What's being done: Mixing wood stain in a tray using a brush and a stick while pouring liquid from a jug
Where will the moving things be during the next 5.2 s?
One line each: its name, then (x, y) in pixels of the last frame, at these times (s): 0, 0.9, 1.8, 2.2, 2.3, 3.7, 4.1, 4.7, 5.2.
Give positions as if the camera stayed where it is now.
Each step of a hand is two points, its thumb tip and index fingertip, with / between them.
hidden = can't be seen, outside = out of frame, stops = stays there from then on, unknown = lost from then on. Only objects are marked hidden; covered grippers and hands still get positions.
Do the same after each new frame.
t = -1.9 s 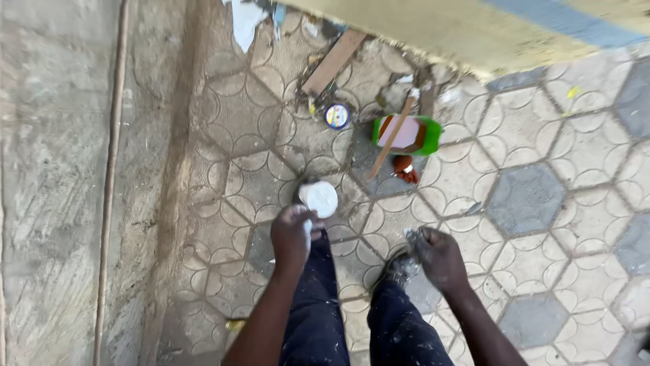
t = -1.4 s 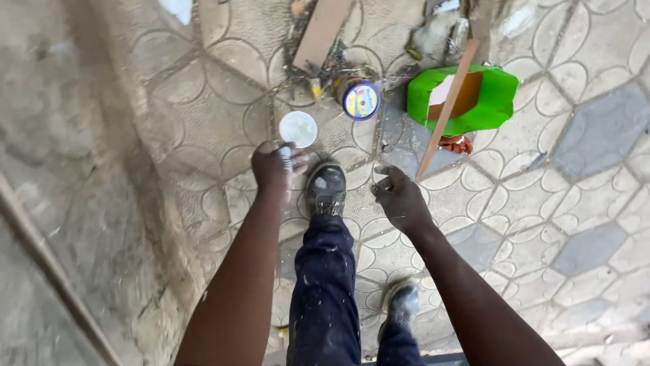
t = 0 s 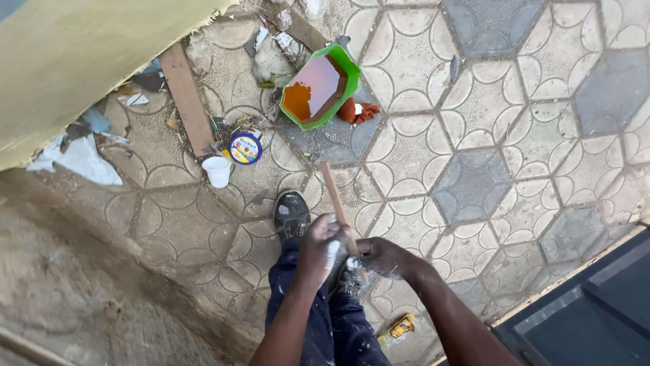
wooden stirring stick: (339, 211) (282, 164) (243, 170) outside outside hidden outside outside outside
green plastic mixing tray: (320, 87) (333, 128) (297, 154) outside outside outside outside outside outside
orange cloth pad brush: (355, 111) (355, 111) (376, 150) outside outside outside outside outside outside
left hand: (354, 228)/(342, 217) (307, 161)/(276, 146) (263, 190)/(230, 159) outside/(642, 264) outside outside outside outside outside
right hand: (345, 263)/(346, 259) (357, 150)/(352, 149) (379, 143)/(379, 153) outside outside outside outside outside outside

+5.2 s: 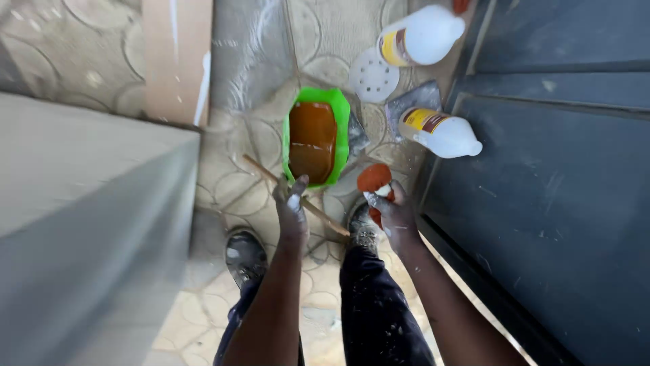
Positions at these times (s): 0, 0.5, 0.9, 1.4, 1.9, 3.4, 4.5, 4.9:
wooden stirring stick: (296, 196) (335, 242) (278, 267) outside outside outside outside outside
green plastic mixing tray: (316, 137) (315, 151) (321, 147) (340, 302) (288, 300) (301, 341) outside outside
orange cloth pad brush: (376, 184) (328, 221) (275, 239) (292, 355) outside outside outside outside
left hand: (305, 174)/(293, 174) (354, 220)/(343, 216) (294, 247)/(285, 248) outside outside outside outside outside
right hand: (370, 194)/(377, 184) (339, 241)/(337, 229) (335, 186)/(336, 191) (336, 331)/(331, 324) (272, 335)/(275, 339) (305, 357)/(304, 346) outside outside

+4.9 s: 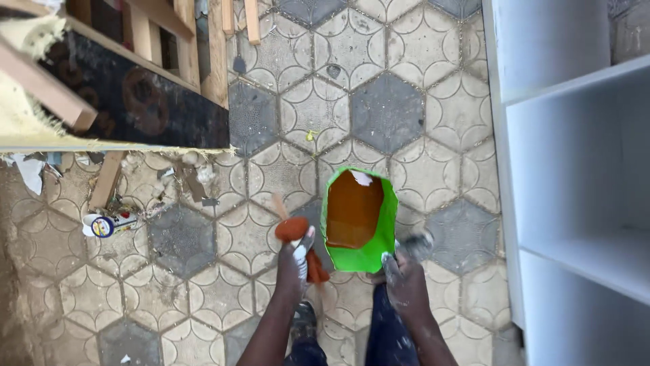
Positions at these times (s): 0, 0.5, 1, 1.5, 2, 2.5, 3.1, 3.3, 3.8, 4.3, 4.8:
wooden stirring stick: (299, 249) (385, 125) outside outside outside outside outside outside outside outside outside
green plastic mixing tray: (360, 219) (458, 75) outside outside outside outside outside outside outside outside outside
orange cloth pad brush: (294, 233) (382, 112) outside outside outside outside outside outside outside outside outside
left hand: (312, 230)/(312, 253) (415, 122)/(397, 111) outside outside outside outside outside outside outside outside outside
right hand: (384, 254)/(378, 265) (472, 133)/(464, 148) (412, 1)/(402, 10) outside outside outside outside outside outside outside outside

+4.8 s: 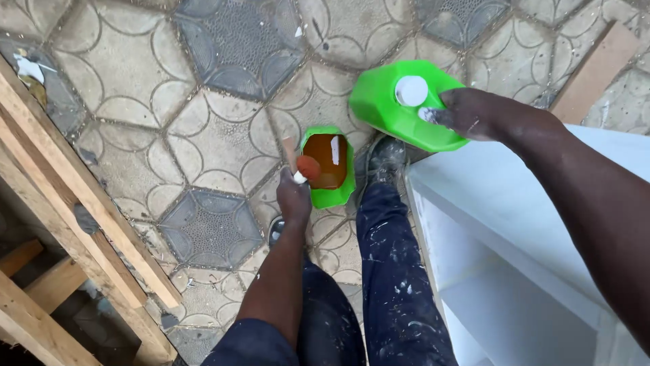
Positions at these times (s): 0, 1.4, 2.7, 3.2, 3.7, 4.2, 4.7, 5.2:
wooden stirring stick: (297, 181) outside outside outside outside outside outside outside
green plastic mixing tray: (326, 167) outside outside outside outside stops
orange cloth pad brush: (307, 169) outside outside outside outside outside outside outside
green plastic jug: (410, 106) outside outside outside outside outside outside outside
white screw cap: (411, 90) outside outside outside outside outside outside outside
left hand: (301, 182)/(296, 178) outside outside outside outside outside outside outside
right hand: (429, 113)/(439, 121) outside outside outside outside outside outside outside

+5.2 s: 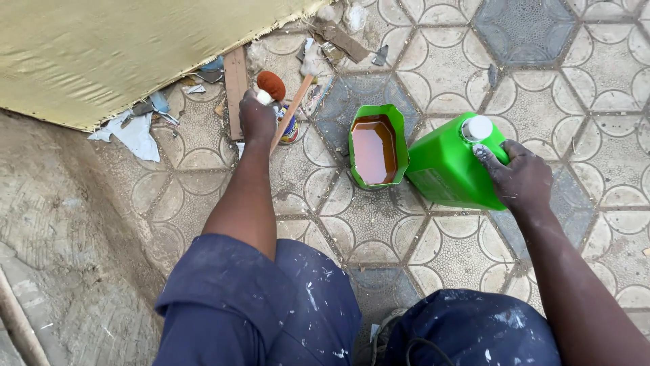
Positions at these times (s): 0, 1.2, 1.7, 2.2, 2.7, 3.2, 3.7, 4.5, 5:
orange cloth pad brush: (270, 86) (438, 86) (412, 82) (425, 93) (424, 88) (479, 111) (492, 111) (502, 103) (529, 74)
green plastic jug: (459, 163) (482, 162) stops
white screw cap: (477, 127) (474, 125) (465, 118) (463, 128) (468, 119) hidden hidden hidden hidden
translucent inner jug plug: hidden hidden hidden hidden hidden hidden (471, 130) (456, 129) (458, 126)
left hand: (269, 109)/(254, 91) (463, 104)/(454, 116) (454, 102)/(439, 107) (467, 107)/(450, 111) (463, 104)/(447, 106) (463, 130)/(455, 117) (469, 118)/(460, 113) (471, 110)/(470, 102) (491, 81)/(489, 82)
right hand: (478, 148)/(494, 164) (462, 131)/(481, 125) (452, 122)/(479, 115) (466, 143)/(455, 142) (479, 128)/(466, 109) (482, 131)/(492, 123) (486, 128)/(495, 127) (491, 130)/(491, 129) (487, 123)/(494, 125)

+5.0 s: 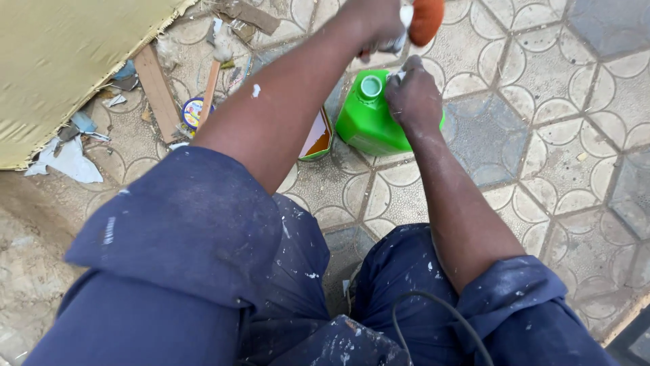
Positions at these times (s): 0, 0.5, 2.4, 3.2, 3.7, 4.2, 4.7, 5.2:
orange cloth pad brush: (424, 18) (401, 58) (349, 55) (246, 88) (236, 71) (233, 76) (231, 81) (229, 86)
green plastic jug: (384, 117) (384, 117) (384, 117) (384, 117) (374, 130) (379, 168) (382, 177) (382, 179)
white screw cap: hidden hidden (384, 50) (291, 113) (272, 130) (263, 137) (256, 143) (250, 146)
translucent inner jug plug: (371, 86) (369, 89) (389, 30) (275, 82) (264, 94) (258, 101) (253, 105) (250, 111)
left hand: (389, 34)/(390, 34) (373, 65)/(377, 57) (389, 15)/(363, 64) (283, 85)/(284, 83) (257, 96)/(258, 91) (247, 107)/(252, 98) (235, 111)/(240, 103) (233, 114)/(238, 105)
right hand: (396, 77)/(404, 78) (394, 84)/(399, 79) (395, 73)/(403, 70) (385, 99)/(404, 77) (379, 116)/(382, 100) (355, 139)/(357, 132) (348, 139)/(352, 135) (345, 145)/(355, 135)

